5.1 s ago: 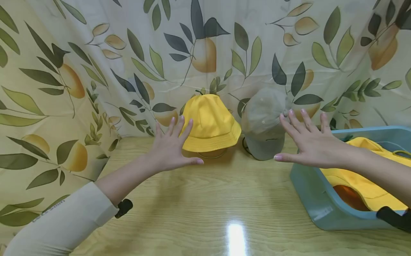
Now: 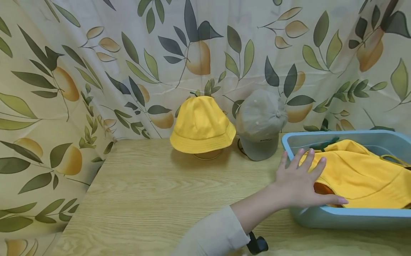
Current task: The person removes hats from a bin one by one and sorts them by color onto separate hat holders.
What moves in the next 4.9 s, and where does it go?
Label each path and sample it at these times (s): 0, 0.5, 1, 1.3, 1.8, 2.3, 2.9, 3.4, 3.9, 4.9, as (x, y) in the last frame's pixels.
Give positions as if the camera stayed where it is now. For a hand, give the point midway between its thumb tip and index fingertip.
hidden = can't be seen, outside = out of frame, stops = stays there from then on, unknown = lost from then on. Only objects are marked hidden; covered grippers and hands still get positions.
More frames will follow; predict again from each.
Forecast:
blue plastic bin: (356, 181) (350, 183) (344, 185) (336, 185) (336, 185) (329, 185) (310, 184) (297, 183) (285, 182) (256, 183)
yellow bucket hat with green sprout: (360, 178) (350, 181) (343, 183) (336, 184) (336, 184) (328, 184) (309, 182) (295, 182) (280, 182) (249, 183)
left hand: (342, 177) (331, 180) (319, 182) (309, 183) (308, 184) (298, 185) (277, 184) (264, 184) (250, 184) (217, 184)

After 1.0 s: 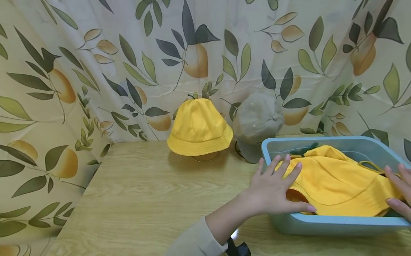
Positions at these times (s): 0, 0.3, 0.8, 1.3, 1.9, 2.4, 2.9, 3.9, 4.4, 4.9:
blue plastic bin: (339, 186) (332, 187) (331, 187) (325, 186) (306, 185) (294, 185) (282, 184) (253, 185) (247, 186) (243, 185)
yellow bucket hat with green sprout: (338, 185) (331, 185) (332, 186) (324, 185) (305, 184) (292, 184) (277, 183) (246, 185) (241, 185) (235, 184)
left hand: (315, 184) (305, 184) (304, 185) (295, 187) (274, 186) (261, 185) (247, 186) (215, 186) (203, 187) (205, 189)

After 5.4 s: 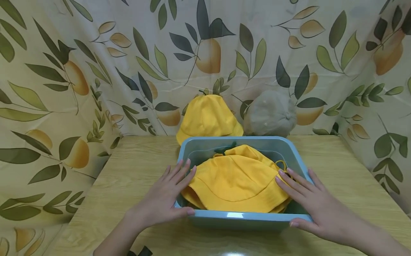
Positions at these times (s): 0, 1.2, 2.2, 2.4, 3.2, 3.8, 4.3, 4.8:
yellow bucket hat with green sprout: (236, 183) (236, 183) (236, 183) (238, 183) (234, 178) (242, 155) (245, 143) (250, 145)
left hand: (203, 187) (202, 188) (202, 190) (202, 190) (201, 188) (200, 186) (199, 169) (190, 157)
right hand: (288, 199) (271, 164) (247, 153) (249, 159) (246, 158) (254, 135) (267, 117) (281, 118)

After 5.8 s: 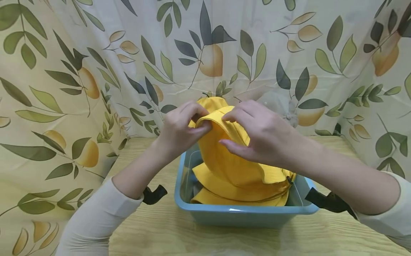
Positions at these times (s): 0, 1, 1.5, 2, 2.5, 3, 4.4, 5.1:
yellow bucket hat with green sprout: (231, 156) (227, 130) (224, 107) (213, 78) (199, 55) (204, 75) (209, 115) (209, 114)
left hand: (213, 118) (190, 135) (190, 132) (171, 106) (163, 84) (169, 95) (188, 132) (188, 135)
right hand: (232, 131) (275, 117) (272, 101) (275, 78) (261, 60) (257, 78) (252, 121) (254, 119)

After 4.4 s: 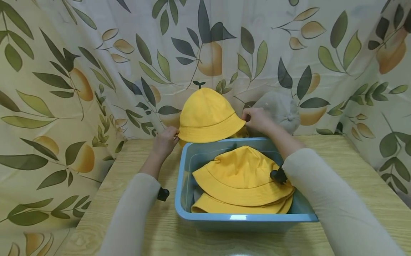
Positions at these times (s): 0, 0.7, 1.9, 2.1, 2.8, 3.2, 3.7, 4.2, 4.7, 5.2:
yellow bucket hat with green sprout: (243, 176) (243, 176) (243, 176) (243, 176) (245, 178) (245, 179) (244, 169) (241, 154) (237, 149) (229, 153)
left hand: (187, 134) (186, 137) (206, 178) (210, 187) (209, 188) (209, 188) (209, 186) (206, 166) (202, 155) (210, 147)
right hand: (253, 121) (255, 120) (240, 147) (238, 152) (245, 160) (248, 161) (253, 146) (256, 134) (261, 127) (251, 124)

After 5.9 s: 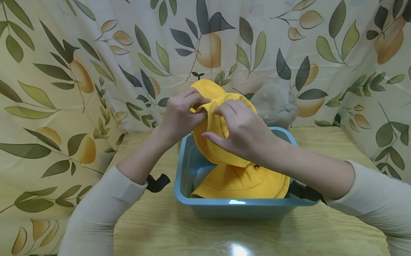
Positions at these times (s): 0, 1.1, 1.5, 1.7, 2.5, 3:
yellow bucket hat with green sprout: (220, 135) (236, 137) (235, 122) (235, 116) (212, 75) (186, 35)
left hand: (213, 105) (203, 123) (205, 138) (198, 136) (162, 93) (134, 55)
right hand: (218, 126) (274, 112) (276, 103) (284, 98) (283, 68) (264, 37)

